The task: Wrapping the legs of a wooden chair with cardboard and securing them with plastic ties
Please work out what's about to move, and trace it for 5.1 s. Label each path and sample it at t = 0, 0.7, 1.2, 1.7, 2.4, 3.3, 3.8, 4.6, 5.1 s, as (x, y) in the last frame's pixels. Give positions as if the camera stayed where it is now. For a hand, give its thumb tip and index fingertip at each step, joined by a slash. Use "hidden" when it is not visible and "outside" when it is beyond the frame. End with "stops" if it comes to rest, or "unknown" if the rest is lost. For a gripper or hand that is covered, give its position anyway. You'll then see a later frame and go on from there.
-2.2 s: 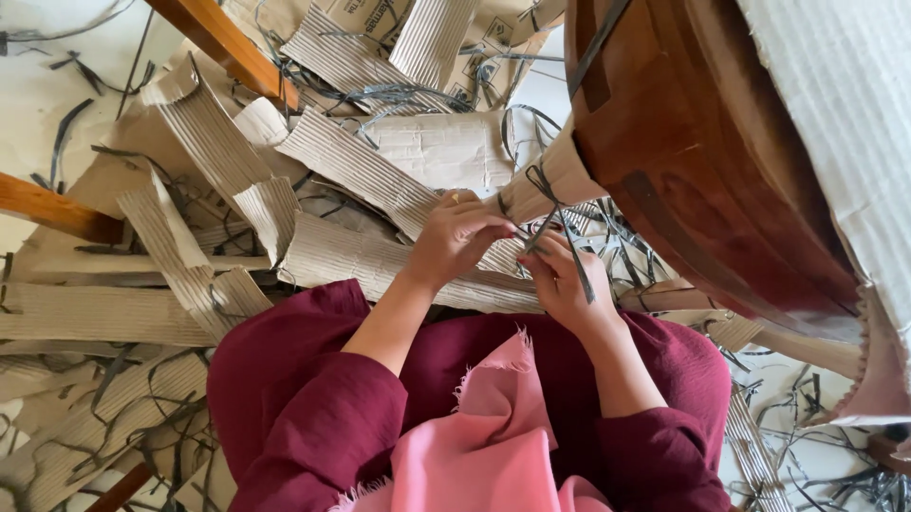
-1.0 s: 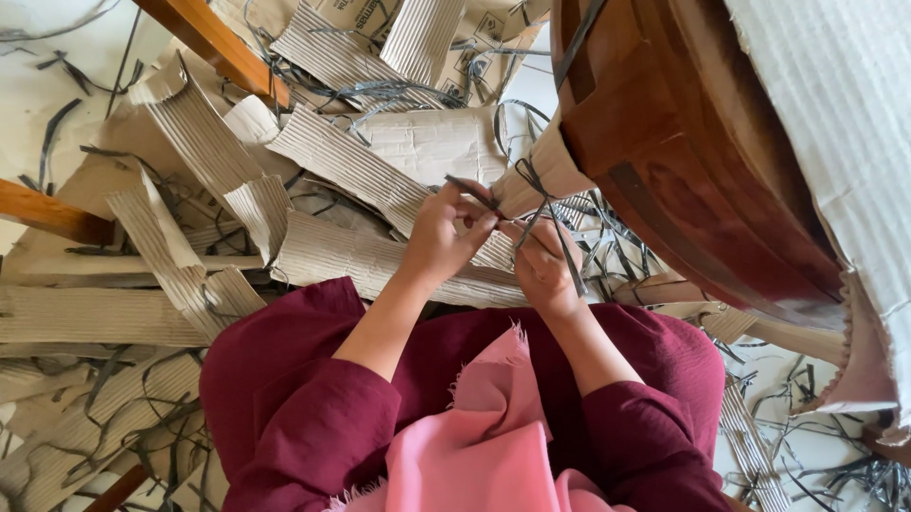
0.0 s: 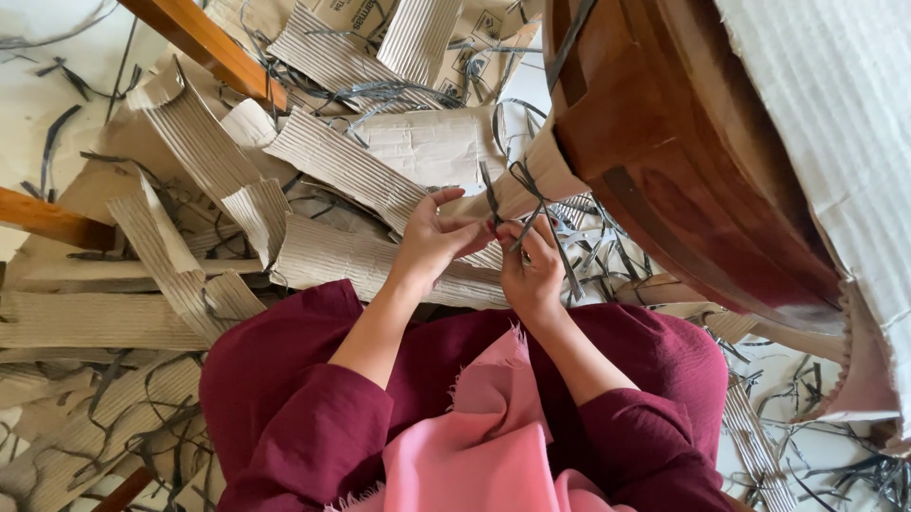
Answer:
long black plastic tie: hidden hidden hidden hidden hidden (461, 263) (442, 224) (468, 264) (457, 270)
corrugated cardboard strip: (367, 265) (367, 265) (367, 265) (367, 269) (344, 268) (362, 275) stops
left hand: (483, 227)/(459, 196) (483, 222)/(466, 217) (469, 201)/(445, 211) (431, 282)/(429, 275) (424, 313)/(422, 303) (475, 314)/(453, 282) (450, 249)/(443, 249) (466, 244)/(460, 213) (458, 224)/(471, 191)
right hand: (504, 231)/(499, 232) (502, 230)/(498, 230) (535, 221)/(521, 230) (477, 265)/(473, 253) (367, 238)/(353, 220) (483, 276)/(486, 272) (524, 279)/(523, 281) (557, 228)/(556, 229) (518, 214)/(520, 218)

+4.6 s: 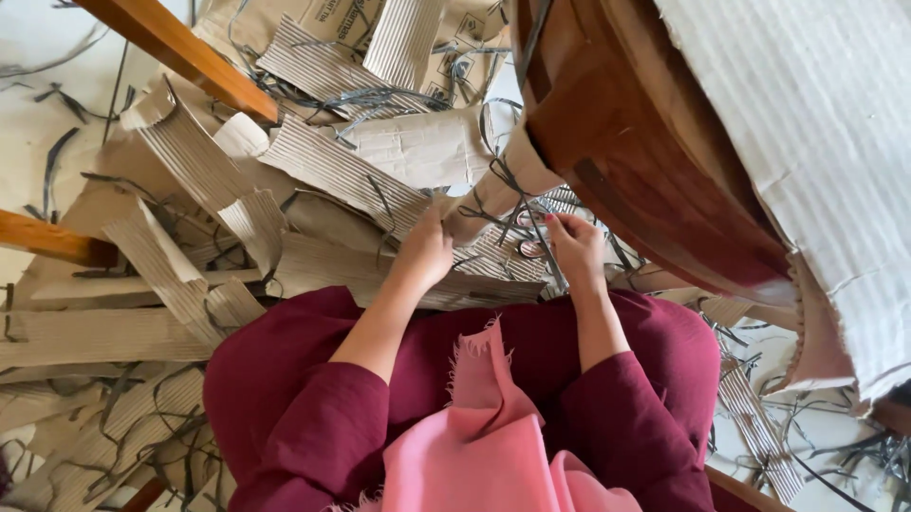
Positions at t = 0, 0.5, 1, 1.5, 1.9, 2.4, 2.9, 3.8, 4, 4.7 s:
long black plastic tie: (463, 259) (451, 264) (452, 263) (450, 241) (465, 256) (463, 259) (456, 251) (461, 252) (462, 252) (454, 247)
left hand: (458, 238)/(451, 209) (449, 219)/(460, 186) (449, 208)/(456, 205) (435, 259)/(439, 265) (465, 261)/(471, 274) (466, 262)/(475, 268) (470, 257)/(476, 253) (466, 265)/(456, 262) (465, 267)/(468, 271) (448, 235)/(459, 252)
right hand: (548, 219)/(548, 220) (509, 207)/(511, 211) (505, 207)/(511, 204) (495, 236)/(495, 237) (484, 265)/(483, 260) (476, 276)/(471, 269) (474, 254)/(477, 246) (475, 262)/(467, 261) (471, 262)/(465, 259) (464, 273)/(461, 276)

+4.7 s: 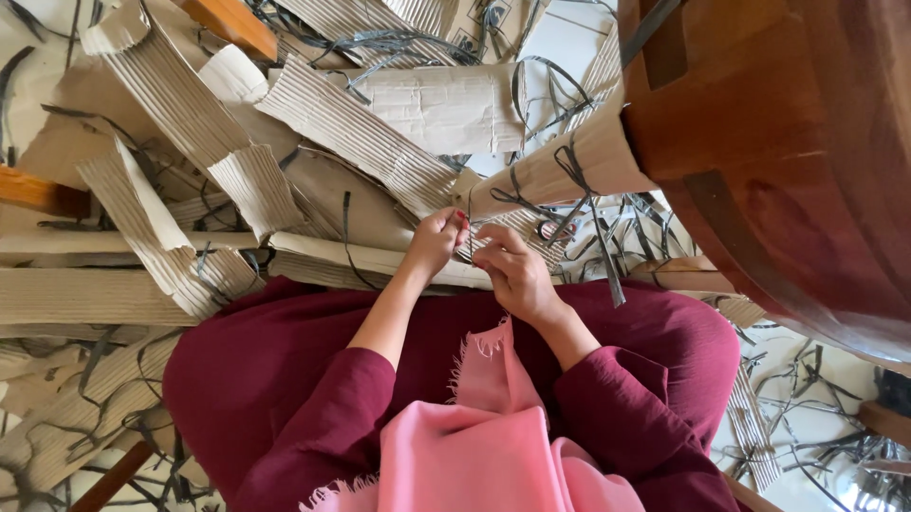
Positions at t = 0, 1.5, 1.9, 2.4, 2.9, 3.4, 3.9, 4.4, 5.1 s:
left hand: (462, 212)/(473, 231) (484, 222)/(469, 211) (481, 222)/(484, 218) (487, 225)/(482, 219) (494, 225)/(484, 216) (495, 225)/(488, 214) (491, 226)/(484, 215) (487, 230)/(481, 220) (476, 232)/(478, 221)
right hand: (482, 259)/(477, 263) (509, 241)/(500, 238) (507, 235)/(506, 240) (510, 245)/(506, 241) (488, 260)/(482, 254) (492, 233)/(500, 222) (504, 224)/(505, 225) (488, 228)/(489, 223) (481, 222)/(489, 221)

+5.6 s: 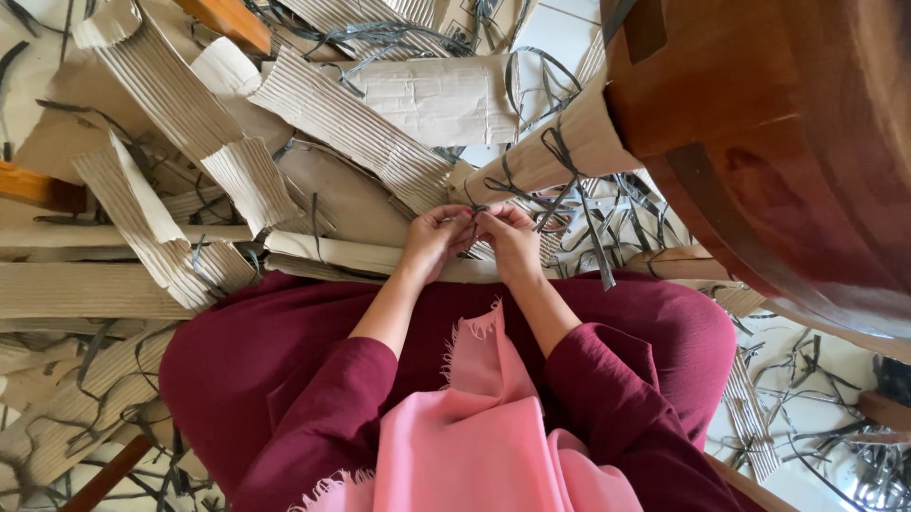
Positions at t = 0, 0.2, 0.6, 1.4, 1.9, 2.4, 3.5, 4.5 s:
left hand: (472, 211)/(471, 209) (474, 212)/(474, 207) (477, 216)/(473, 209) (475, 214)/(473, 214) (462, 203)/(464, 206) (470, 228)/(464, 219) (534, 287)/(548, 279) (568, 203)/(539, 142)
right hand: (475, 217)/(485, 212) (478, 215)/(489, 212) (477, 218)/(489, 214) (486, 225)/(483, 227) (508, 208)/(503, 211) (504, 227)/(501, 228) (676, 257)/(726, 266) (709, 220)/(733, 208)

